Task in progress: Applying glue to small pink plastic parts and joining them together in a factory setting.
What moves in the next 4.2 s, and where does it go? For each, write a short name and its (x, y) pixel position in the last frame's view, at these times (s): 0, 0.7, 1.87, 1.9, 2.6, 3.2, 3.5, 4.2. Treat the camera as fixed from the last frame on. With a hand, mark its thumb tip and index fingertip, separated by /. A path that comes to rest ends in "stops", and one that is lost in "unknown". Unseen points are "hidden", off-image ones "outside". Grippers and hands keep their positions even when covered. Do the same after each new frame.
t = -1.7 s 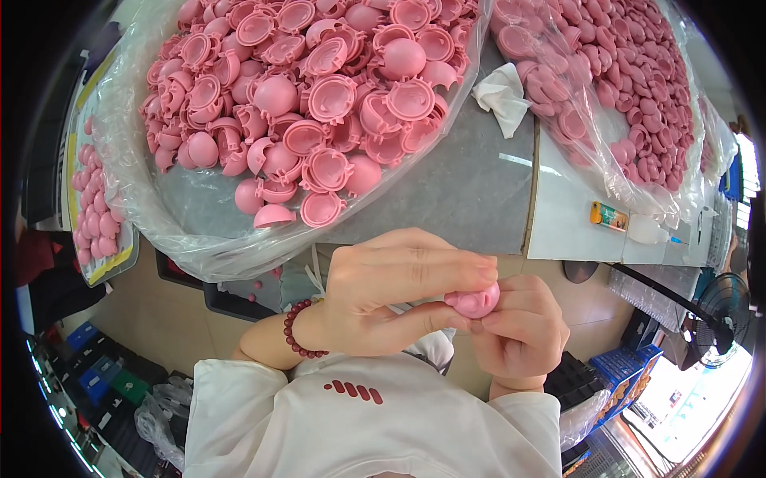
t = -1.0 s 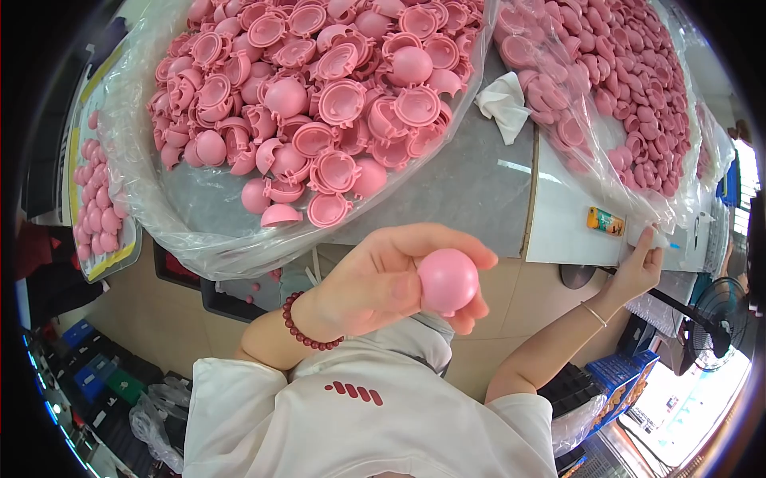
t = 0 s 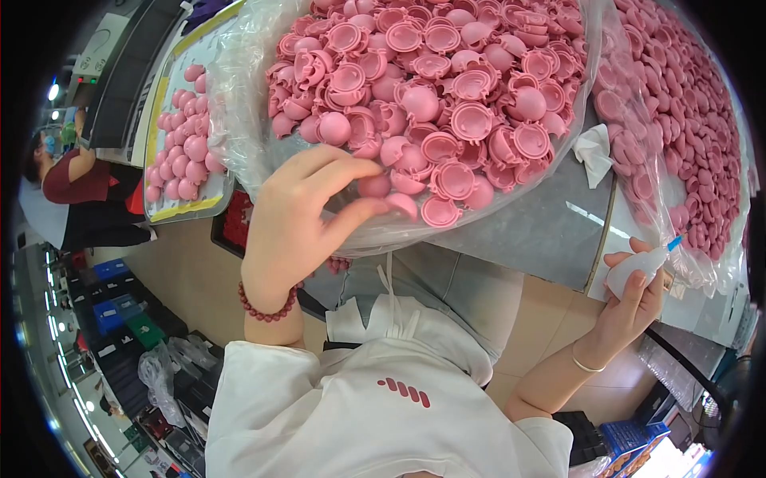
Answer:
white glue bottle with blue nozzle: (638, 270) (657, 301) (611, 373) (609, 370) (607, 371) (692, 299) stops
pink half shell with tabs: (373, 184) (321, 206) (553, 300) (552, 299) (542, 294) (537, 295) (551, 305) (542, 305)
left hand: (370, 202)/(362, 172) (345, 204)/(338, 173) (527, 331)/(551, 269) (527, 331)/(551, 269) (519, 320)/(543, 272) (503, 299)/(548, 258) (528, 338)/(549, 285) (516, 328)/(545, 279)
right hand: (644, 270)/(639, 241) (671, 318)/(665, 267) (582, 451)/(617, 338) (580, 447)/(616, 334) (584, 437)/(616, 330) (688, 298)/(701, 305) (713, 273)/(733, 276) (675, 205)/(680, 192)

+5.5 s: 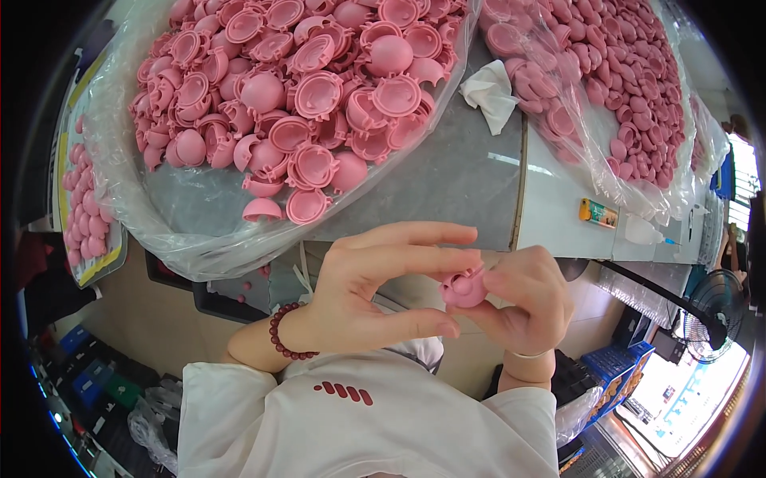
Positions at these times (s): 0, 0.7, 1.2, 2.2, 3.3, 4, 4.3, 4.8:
white glue bottle with blue nozzle: (643, 232) (643, 232) (643, 232) (646, 231) (563, 196) (523, 148) (546, 163) (540, 181)
pink half shell with tabs: (461, 284) (454, 281) (459, 286) (419, 287) hidden hidden hidden hidden
pink domed cap: (468, 292) (460, 291) (463, 297) (419, 291) hidden hidden hidden hidden
left hand: (445, 327)/(467, 258) (448, 324)/(462, 253) (452, 327)/(465, 265) (356, 268)/(443, 269) (95, 168)/(88, 141) (86, 126)/(88, 97) (110, 94)/(115, 67) (106, 112)/(108, 84)
right hand: (442, 309)/(482, 280) (453, 300)/(470, 301) (455, 309)/(473, 317) (648, 221)/(649, 219) (574, 202)/(547, 167) (521, 171)/(526, 134) (546, 180)/(551, 153) (525, 185)/(547, 163)

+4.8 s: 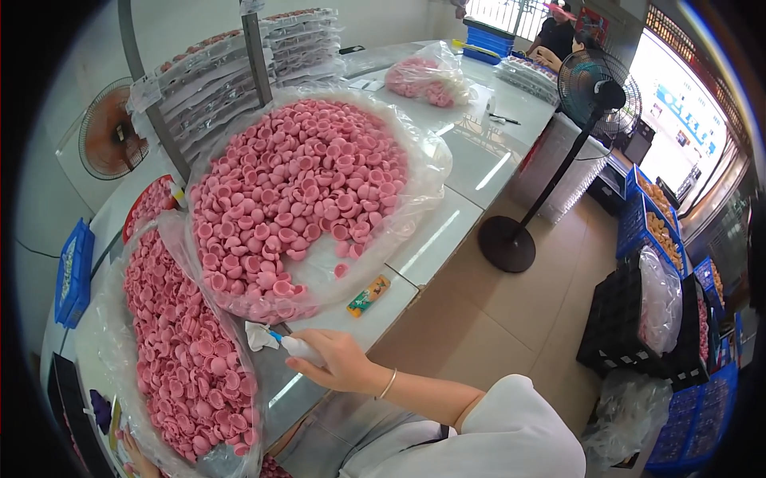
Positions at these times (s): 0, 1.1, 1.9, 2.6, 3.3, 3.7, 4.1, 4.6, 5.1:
white glue bottle with blue nozzle: (300, 349) (315, 344) (311, 364) (287, 422) (306, 397) (297, 434) (300, 430) (298, 427) (394, 290)
pink half shell with tabs: hidden hidden (205, 433) (280, 439) (287, 432) (295, 429) (296, 430) (297, 433) (291, 446)
left hand: (143, 450)/(129, 433) (203, 448)/(175, 420) (209, 442)/(192, 434) (275, 448)/(282, 422) (297, 448)/(273, 421) (304, 445)/(281, 424) (305, 446)/(282, 422) (310, 449)/(285, 428) (298, 458)/(276, 444)
right hand: (292, 362)/(296, 338) (304, 358)/(302, 337) (305, 375)/(298, 359) (300, 425)/(294, 420) (339, 416)/(309, 375) (325, 464)/(303, 420) (325, 460)/(302, 416) (310, 451)/(295, 412) (389, 297)/(406, 268)

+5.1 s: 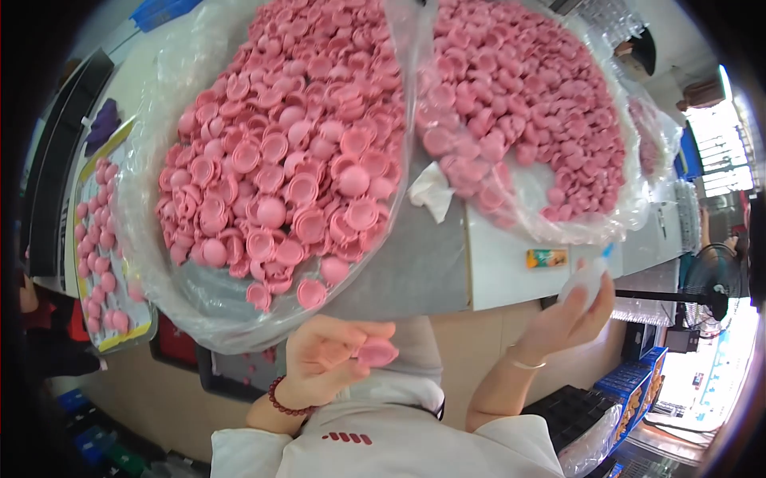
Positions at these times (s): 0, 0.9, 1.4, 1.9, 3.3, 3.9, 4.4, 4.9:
white glue bottle with blue nozzle: (584, 281) (611, 250) stops
pink half shell with tabs: (376, 353) (404, 339) (393, 330) (374, 321) (396, 328) (387, 338) (364, 353) (355, 352)
pink domed cap: hidden hidden (547, 187) (427, 274) (405, 328) (391, 344) (365, 356) (357, 355)
left hand: (368, 370)/(360, 338) (402, 365)/(399, 327) (390, 354)/(385, 312) (374, 347)/(363, 302) (392, 350)/(389, 311) (400, 367)/(390, 318) (350, 388)/(377, 332) (346, 378)/(369, 337)
right hand: (585, 285)/(606, 276) (539, 178)/(545, 155) (547, 193)/(550, 177) (436, 298)/(425, 283) (404, 339)/(417, 325) (489, 322)/(497, 319) (593, 255)/(597, 252) (605, 257)/(621, 256)

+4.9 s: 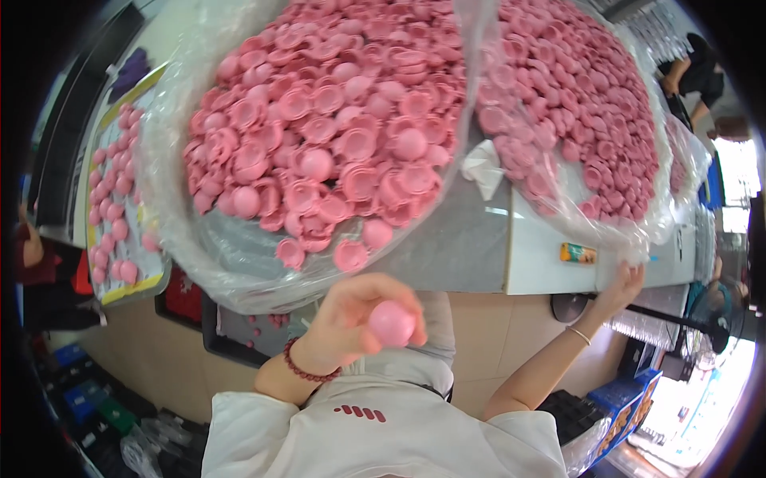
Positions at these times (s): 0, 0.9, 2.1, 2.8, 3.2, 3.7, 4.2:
white glue bottle with blue nozzle: (632, 255) (539, 261) (490, 317) (490, 311) (546, 326) (504, 352) (518, 347)
pink half shell with tabs: hidden hidden (373, 295) (438, 302) (435, 305) stops
left hand: (382, 350)/(404, 308) (239, 238)/(222, 210) (361, 302)/(369, 294) (428, 326)/(431, 278) (421, 336)/(421, 279) (424, 335)/(422, 284) (425, 339)/(427, 289)
right hand: (625, 261)/(639, 262) (538, 277)/(530, 237) (472, 333)/(454, 290) (481, 336)/(467, 286) (547, 358)/(560, 284) (514, 406)/(497, 321) (529, 402)/(513, 308)

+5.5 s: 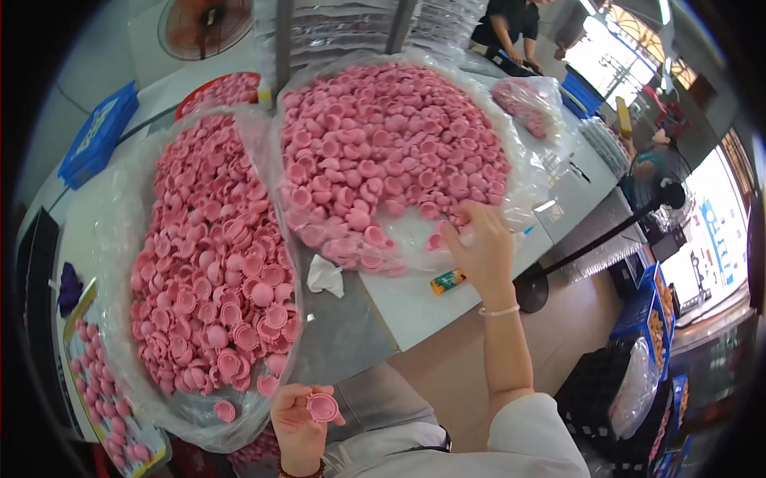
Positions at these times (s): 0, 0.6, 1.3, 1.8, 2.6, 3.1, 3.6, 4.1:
pink half shell with tabs: (322, 407) (304, 407) (310, 404) (318, 405) (322, 406) (322, 407) (313, 404) hidden
pink domed cap: (461, 217) (345, 327) (317, 401) (324, 403) (327, 405) (327, 405) hidden hidden
left hand: (313, 418)/(308, 391) (301, 423)/(278, 382) (310, 411)/(285, 389) (315, 412)/(296, 392) (317, 413)/(295, 393) (320, 414)/(296, 394) (320, 415)/(300, 383) (306, 417)/(303, 404)
right hand: (453, 225)/(467, 210) (358, 340)/(344, 325) (335, 408)/(310, 389) (342, 410)/(327, 394) (347, 409)/(333, 392) (347, 410)/(333, 391) (340, 406)/(327, 394) (337, 418)/(320, 410)

